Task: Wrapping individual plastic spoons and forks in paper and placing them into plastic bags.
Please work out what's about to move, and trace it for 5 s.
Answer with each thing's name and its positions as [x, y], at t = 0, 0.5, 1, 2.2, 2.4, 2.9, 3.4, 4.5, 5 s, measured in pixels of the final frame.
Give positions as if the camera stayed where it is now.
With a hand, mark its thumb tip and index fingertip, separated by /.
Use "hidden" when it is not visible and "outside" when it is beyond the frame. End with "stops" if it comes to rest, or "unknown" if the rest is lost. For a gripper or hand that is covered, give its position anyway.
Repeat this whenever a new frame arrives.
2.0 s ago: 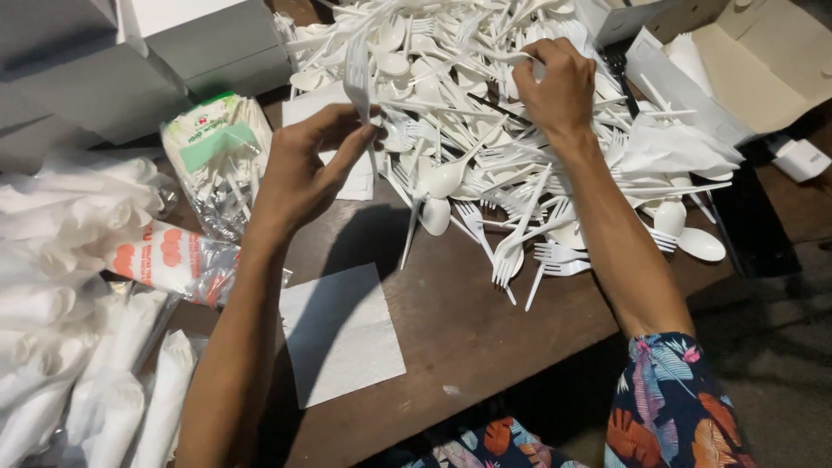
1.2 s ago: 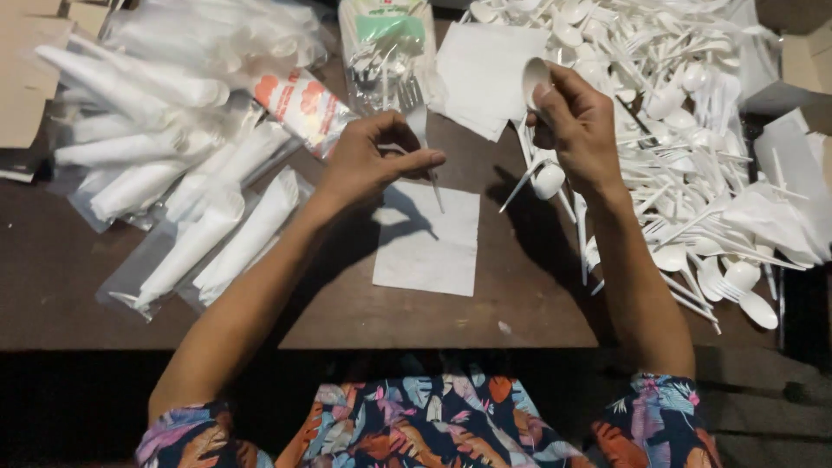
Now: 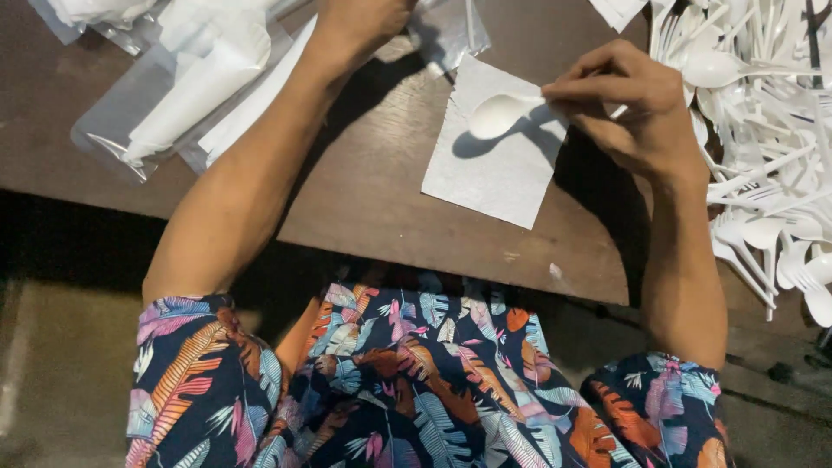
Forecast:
white plastic fork: hidden hidden hidden [485, 154] [488, 153] [490, 149] [487, 147] [499, 136] [453, 153]
white plastic spoon: [533, 105] [494, 150] [495, 147] [478, 161] [478, 161] [482, 155] [480, 153] [462, 155] [448, 160]
white paper napkin: [495, 143] [495, 143] [495, 143] [495, 143] [495, 143] [494, 147] [495, 145] [503, 157] [500, 160]
right hand: [555, 110]/[550, 89] [519, 157]/[500, 139] [518, 133]/[522, 117] [529, 143]/[519, 123] [534, 141]/[523, 126] [525, 158]/[516, 127] [513, 158]/[504, 133] [552, 130]/[555, 120] [561, 132]/[554, 119]

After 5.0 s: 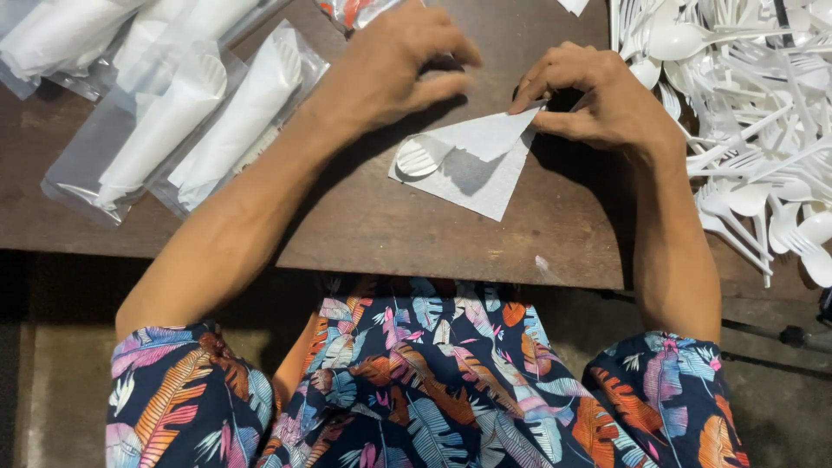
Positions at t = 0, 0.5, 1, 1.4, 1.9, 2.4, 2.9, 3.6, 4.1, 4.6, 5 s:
white plastic fork: [421, 157] [419, 163] [418, 163] [423, 161] [425, 150] [469, 17] [455, 13] [462, 39] outside outside outside
white plastic spoon: [416, 165] [416, 168] [415, 168] [420, 166] [422, 156] [461, 3] outside [456, 22] hidden hidden hidden
white paper napkin: [471, 159] [471, 159] [466, 164] [466, 167] [465, 163] [470, 60] [454, 79] [457, 102] [503, 28] [518, 29] [483, 45]
left hand: [474, 80]/[469, 68] [487, 137]/[463, 116] [486, 138]/[462, 120] [486, 139]/[464, 119] [498, 132]/[475, 98] [497, 75]/[494, 54] [495, 69]/[476, 48] [492, 113]/[500, 57] [478, 60]/[459, 59] outside [457, 91]/[442, 82]
right hand: [524, 124]/[517, 111] [528, 133]/[514, 109] [505, 131]/[500, 117] [509, 152]/[499, 119] [509, 148]/[518, 109] [521, 71]/[544, 60] [510, 99]/[512, 63] [493, 122]/[491, 109] [534, 62]/[540, 51] [531, 60]/[534, 52] [526, 81]/[529, 76]

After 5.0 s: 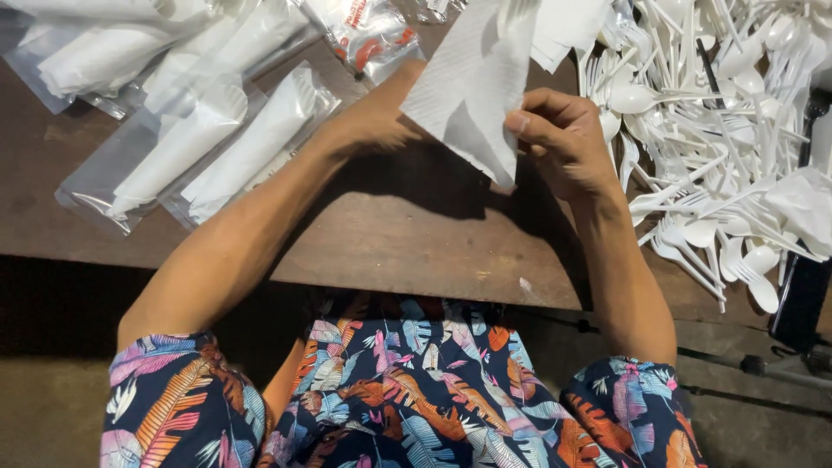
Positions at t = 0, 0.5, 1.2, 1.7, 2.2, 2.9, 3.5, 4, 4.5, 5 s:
white plastic fork: [516, 20] [497, 30] [459, 29] [462, 31] [465, 33] [480, 61] hidden hidden [394, 33] hidden
white paper napkin: [477, 88] [478, 89] [483, 92] [469, 52] [487, 94] [487, 94] [466, 51] [457, 47] [432, 60] [464, 48]
left hand: [453, 125]/[440, 117] [477, 132]/[485, 107] [492, 84]/[478, 105] [466, 35]/[443, 78] [497, 98]/[491, 99] [507, 117]/[500, 77] [477, 52]/[459, 49] [470, 42]/[448, 57] [460, 56]/[454, 25] [476, 63]/[465, 41]
right hand: [511, 120]/[513, 117] [497, 126]/[498, 118] [484, 127]/[478, 109] [481, 123]/[484, 115] [527, 90]/[523, 94] [511, 89]/[501, 105] [479, 120]/[484, 108] [478, 119]/[481, 120] [473, 127]/[476, 127] [491, 109]/[494, 114]

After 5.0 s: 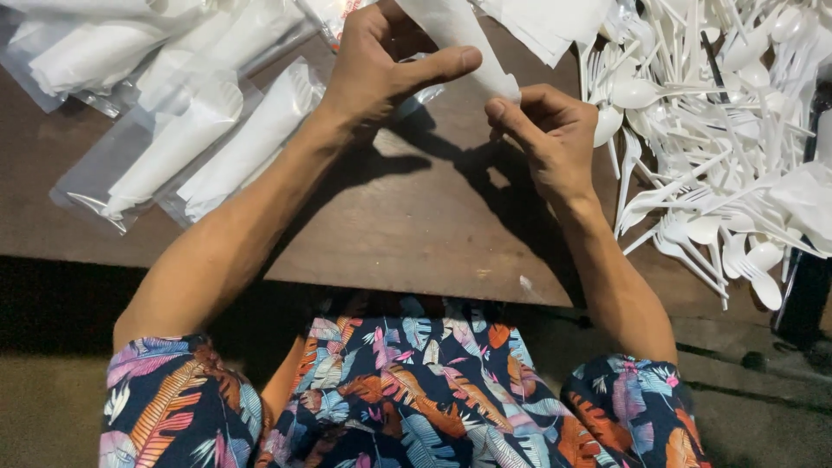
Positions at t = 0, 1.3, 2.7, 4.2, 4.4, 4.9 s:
white paper napkin: [464, 42] [506, 121] [502, 106] [461, 161] [458, 162] [462, 151]
left hand: [477, 57]/[465, 35] [479, 151]/[485, 104] [483, 88]/[478, 104] [440, 107]/[453, 82] [450, 112]/[447, 78] [484, 157]/[454, 125]
right hand: [492, 105]/[495, 110] [518, 106]/[525, 99] [543, 80]/[546, 80] [497, 133]/[503, 114] [495, 134]/[505, 105] [518, 157]/[521, 107]

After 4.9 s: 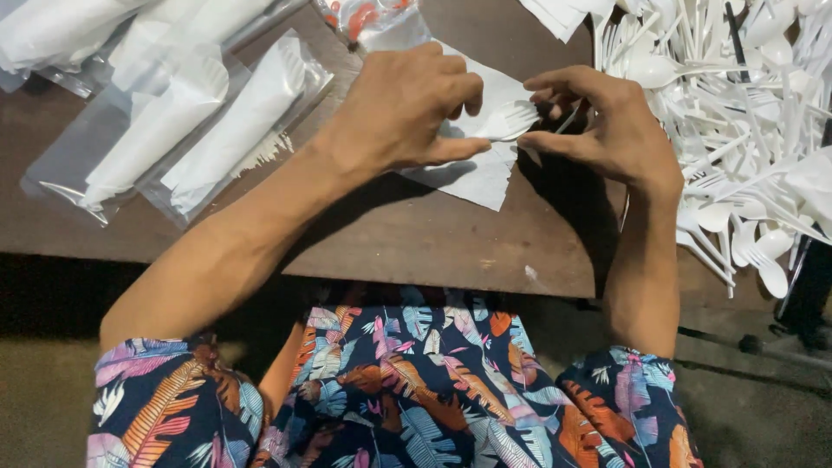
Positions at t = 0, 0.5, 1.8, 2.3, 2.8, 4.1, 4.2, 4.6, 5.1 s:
white plastic fork: [484, 131] [477, 130] [454, 138] hidden hidden hidden hidden hidden hidden
white paper napkin: [465, 137] [471, 130] [457, 122] [456, 110] [458, 110] [450, 113] [452, 113] [462, 113] [477, 125]
left hand: [489, 143]/[458, 108] [472, 167]/[443, 121] [488, 111]/[449, 107] [456, 131]/[423, 122] [457, 123]/[441, 104] [450, 81]/[430, 56] [455, 80]/[434, 61] [484, 115]/[469, 72] [462, 156]/[486, 111]
right hand: [526, 143]/[530, 88] [519, 105]/[532, 75] [495, 171]/[488, 153] [477, 111]/[469, 83] [484, 131]/[487, 73] [478, 143]/[470, 123] [478, 145]/[471, 123] [487, 139]/[475, 115] [491, 129]/[506, 98]

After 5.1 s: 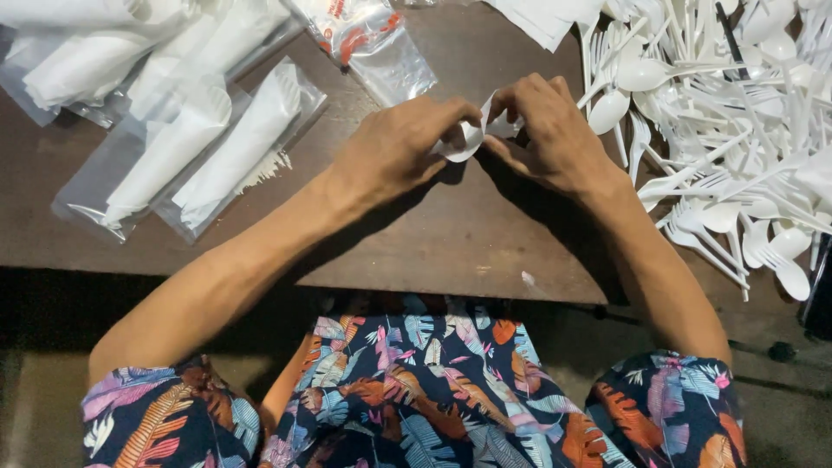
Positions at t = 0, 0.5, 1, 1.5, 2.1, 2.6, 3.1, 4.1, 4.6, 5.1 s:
white plastic fork: hidden hidden hidden hidden hidden [516, 145] [488, 159] [496, 138] [534, 116] hidden
white paper napkin: [468, 135] [476, 141] [487, 147] [478, 155] [464, 133] [489, 89] [477, 92] [453, 80] [502, 118] [512, 156]
left hand: [455, 166]/[473, 122] [456, 151]/[477, 136] [472, 161]/[476, 149] [456, 147]/[475, 145] [438, 81]/[395, 20] [476, 106]/[471, 108] [466, 106]/[463, 101] [462, 81]/[459, 80] [465, 145]/[462, 96] [476, 162]/[468, 155]
right hand: [484, 139]/[496, 108] [502, 145]/[496, 126] [500, 120]/[495, 97] [474, 152]/[475, 127] [481, 140]/[490, 119] [492, 103]/[499, 96] [474, 125]/[484, 111] [494, 121]/[498, 90] [554, 123]/[546, 96] [544, 153]/[543, 136]

